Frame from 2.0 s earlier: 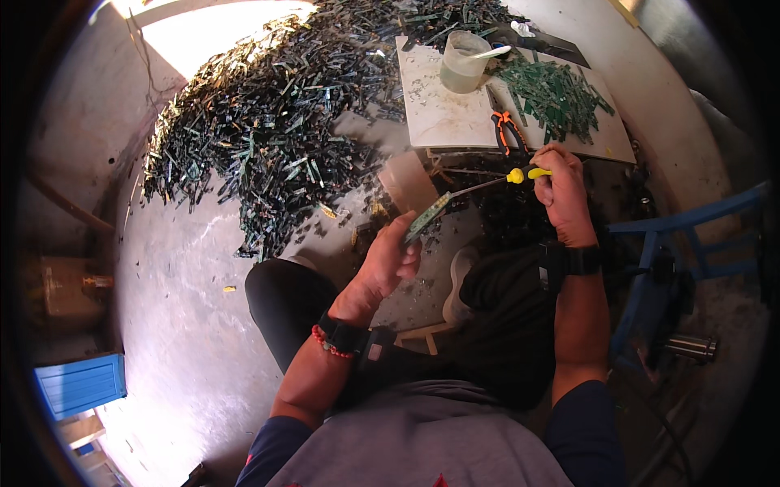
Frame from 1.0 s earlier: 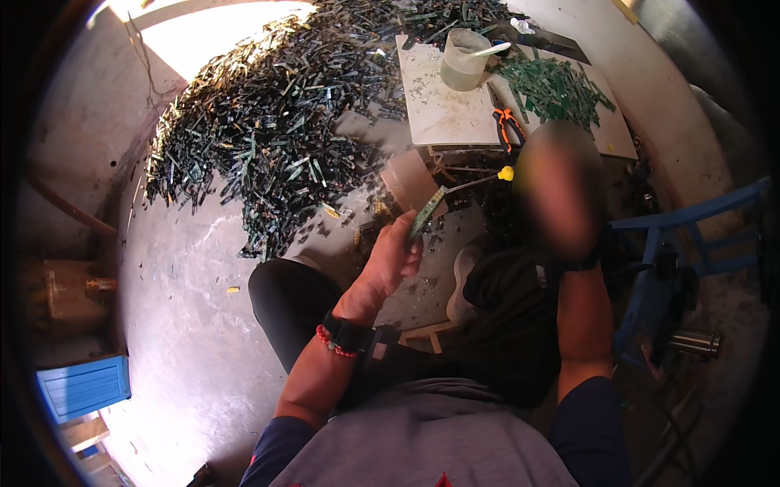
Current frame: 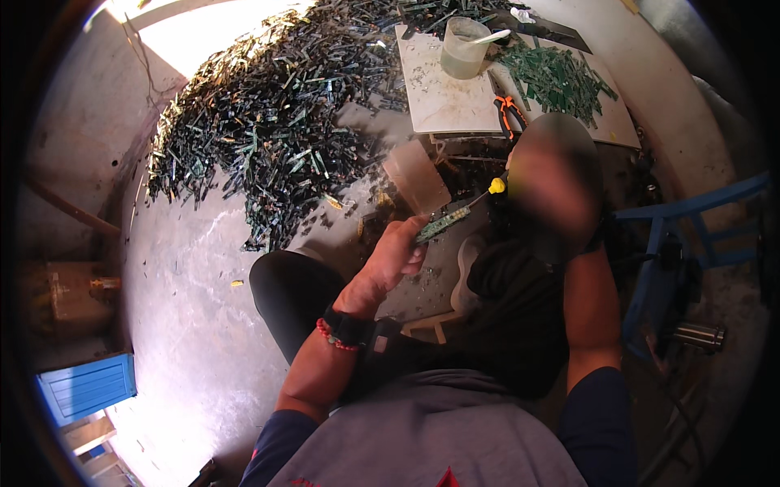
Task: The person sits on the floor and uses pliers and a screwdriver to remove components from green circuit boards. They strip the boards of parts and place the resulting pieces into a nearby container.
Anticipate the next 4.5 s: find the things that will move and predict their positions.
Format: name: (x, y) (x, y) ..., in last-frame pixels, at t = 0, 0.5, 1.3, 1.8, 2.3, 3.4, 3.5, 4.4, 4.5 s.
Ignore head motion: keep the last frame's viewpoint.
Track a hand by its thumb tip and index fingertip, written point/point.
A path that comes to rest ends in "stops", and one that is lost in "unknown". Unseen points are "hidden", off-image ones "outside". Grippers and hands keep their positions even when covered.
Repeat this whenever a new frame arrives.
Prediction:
yellow and black screwdriver: (496, 186) (493, 215) (481, 251) (461, 248) (461, 251) (446, 260) (444, 261) (477, 251) (477, 250)
narrow green circuit board: (442, 224) (432, 223) (416, 234) (405, 226) (410, 230) (401, 228) (402, 223) (413, 221) (414, 220)
left hand: (418, 215)/(419, 237) (405, 211)/(406, 243) (377, 188)/(395, 220) (365, 187)/(383, 212) (374, 189)/(384, 213) (370, 191)/(379, 209) (379, 198)/(380, 205) (398, 224)/(389, 212) (397, 223)/(388, 210)
right hand: (518, 159)/(517, 168) (516, 219)/(512, 213) (506, 247)/(500, 253) (473, 260)/(471, 242) (474, 260)/(472, 252) (454, 270)/(453, 253) (453, 274)/(451, 253) (490, 255)/(481, 249) (488, 256)/(481, 250)

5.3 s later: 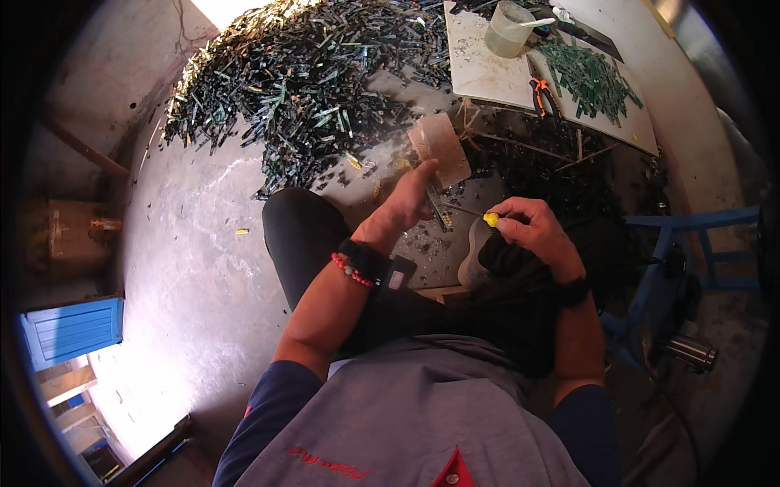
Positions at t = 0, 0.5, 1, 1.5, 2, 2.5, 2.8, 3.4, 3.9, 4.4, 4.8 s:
yellow and black screwdriver: (489, 218) (479, 214) (468, 211) (460, 211) (451, 208) (451, 206) (450, 203) (441, 209) (440, 209) (440, 207) (431, 209)
narrow green circuit board: (439, 207) (436, 197) (439, 197) (433, 198) (425, 192) (427, 191) (425, 188) (417, 183) (414, 179) stops
left hand: (434, 164)/(439, 183) (426, 159)/(438, 174) (422, 165)/(425, 169) (416, 157)/(419, 172) (398, 149)/(417, 169) (403, 143)/(422, 165) (399, 138)/(417, 162) (398, 137)/(416, 162) (398, 137)/(425, 163) (391, 130)/(410, 157) (387, 136)/(413, 166)
right hand: (502, 222)/(492, 219) (491, 216)/(478, 215) (477, 215)/(469, 211) (469, 215)/(461, 208) (465, 209)/(455, 208) (457, 215)/(457, 198) (462, 205)/(451, 203) (448, 216)/(445, 206) (452, 216)/(436, 202) (447, 216)/(443, 185) (436, 221)/(436, 190)

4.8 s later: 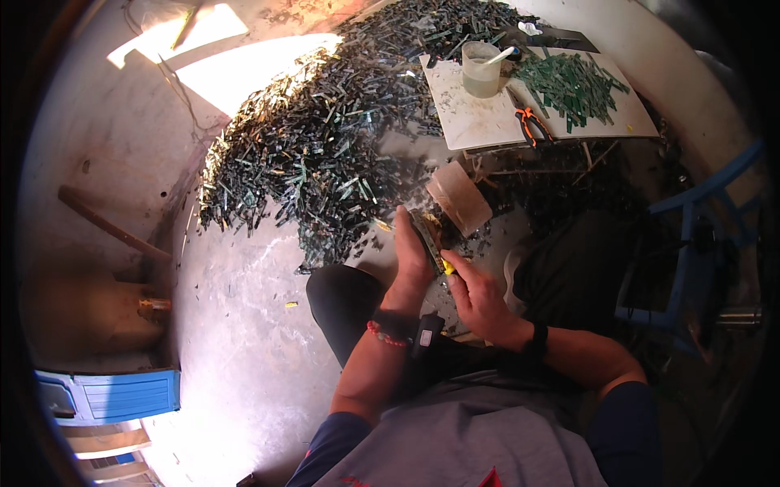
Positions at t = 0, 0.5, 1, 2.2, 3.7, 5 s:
yellow and black screwdriver: (446, 265) (445, 268) (449, 257) (480, 237) (494, 234) (512, 236)
narrow green circuit board: (425, 241) (421, 237) (426, 239) (436, 229) (440, 236) (449, 240)
left hand: (397, 207)/(426, 228) (390, 207)/(421, 227) (399, 205)/(427, 225) (424, 210)/(440, 244) (430, 209)/(443, 244) (442, 211)/(451, 247)
right hand: (453, 275)/(447, 247) (450, 279)/(442, 253) (452, 271)/(451, 242) (487, 247)/(481, 229) (502, 244)/(496, 225) (520, 244)/(512, 230)

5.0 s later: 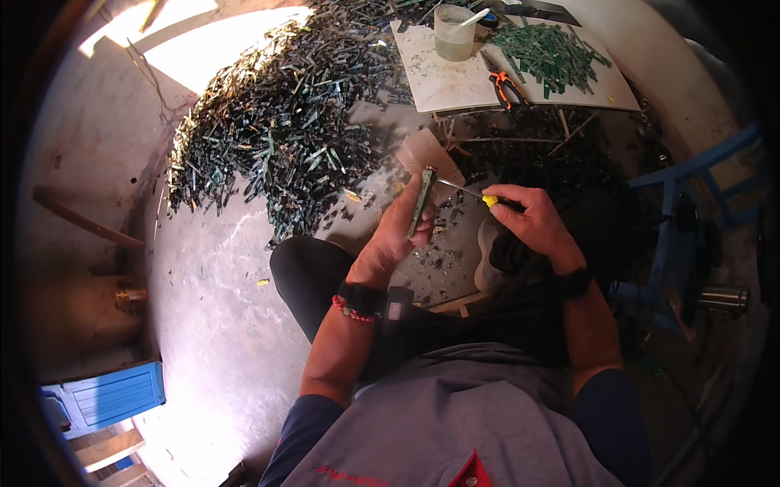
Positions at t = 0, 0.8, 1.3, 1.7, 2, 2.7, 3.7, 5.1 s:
left hand: (413, 174)/(423, 211) (419, 181)/(428, 216) (416, 182)/(427, 221) (425, 183)/(435, 216) (417, 182)/(428, 214) stops

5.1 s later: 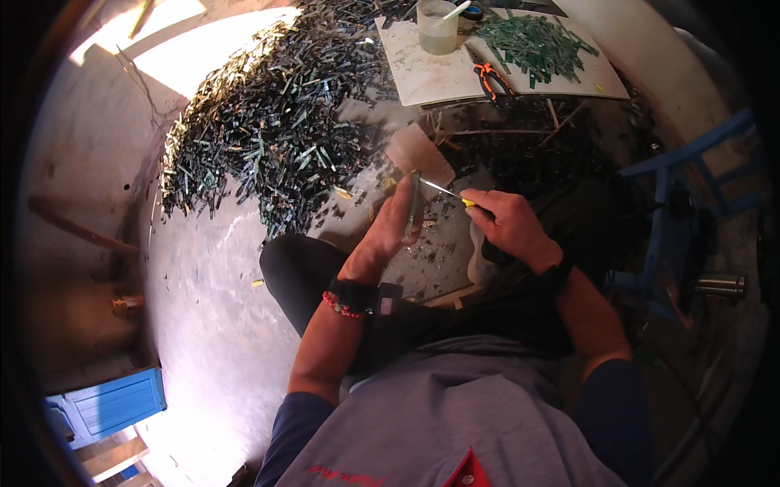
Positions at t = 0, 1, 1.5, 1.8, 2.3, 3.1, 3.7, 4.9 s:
yellow and black screwdriver: (466, 201) (456, 73) (441, 69) stops
narrow green circuit board: (413, 205) (403, 192) (400, 187) (405, 197) (409, 199) (408, 197) (409, 173) (407, 159)
left hand: (404, 178)/(421, 209) (393, 167)/(407, 197) (386, 169)/(410, 182) (398, 175)/(417, 172) (417, 197)/(425, 187) (410, 177)/(421, 198) (412, 173)/(424, 199) (411, 168)/(427, 191)
right hand: (474, 207)/(468, 191) (466, 86)/(460, 65) (404, 178)/(392, 128) (414, 224)/(391, 162) (415, 207)/(409, 169) (430, 184)/(419, 169) (430, 167)/(421, 162) (420, 154)/(410, 146)

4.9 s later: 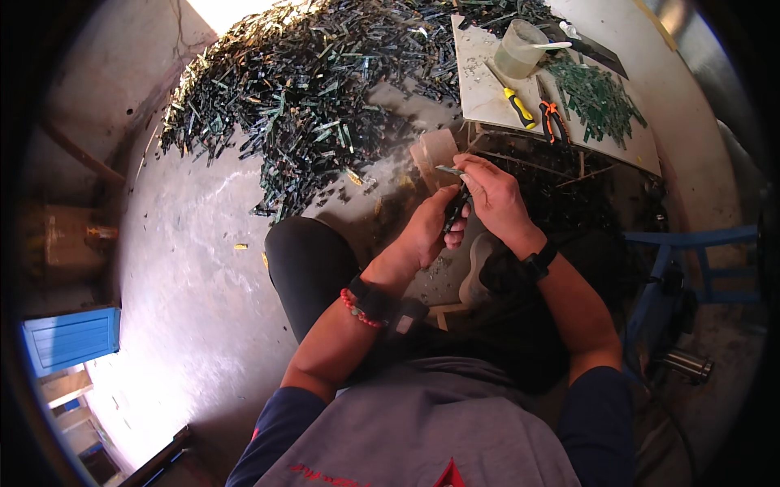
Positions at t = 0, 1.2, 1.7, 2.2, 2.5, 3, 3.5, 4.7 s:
narrow green circuit board: (452, 174) (452, 207) (457, 212) (465, 163) (487, 153) (456, 221) (498, 166) (568, 183)
left hand: (452, 184)/(463, 213) (450, 194)/(456, 215) (451, 197)/(458, 222) (465, 192)/(468, 221) (474, 192)/(473, 223) (458, 202)/(458, 231) (464, 198)/(464, 227) (452, 197)/(457, 235)
right hand: (469, 174)/(460, 162) (479, 204)/(470, 187) (477, 209)/(470, 188) (477, 179)/(479, 179) (488, 169)/(482, 178) (478, 203)/(473, 197) (490, 180)/(487, 177) (550, 198)/(545, 202)

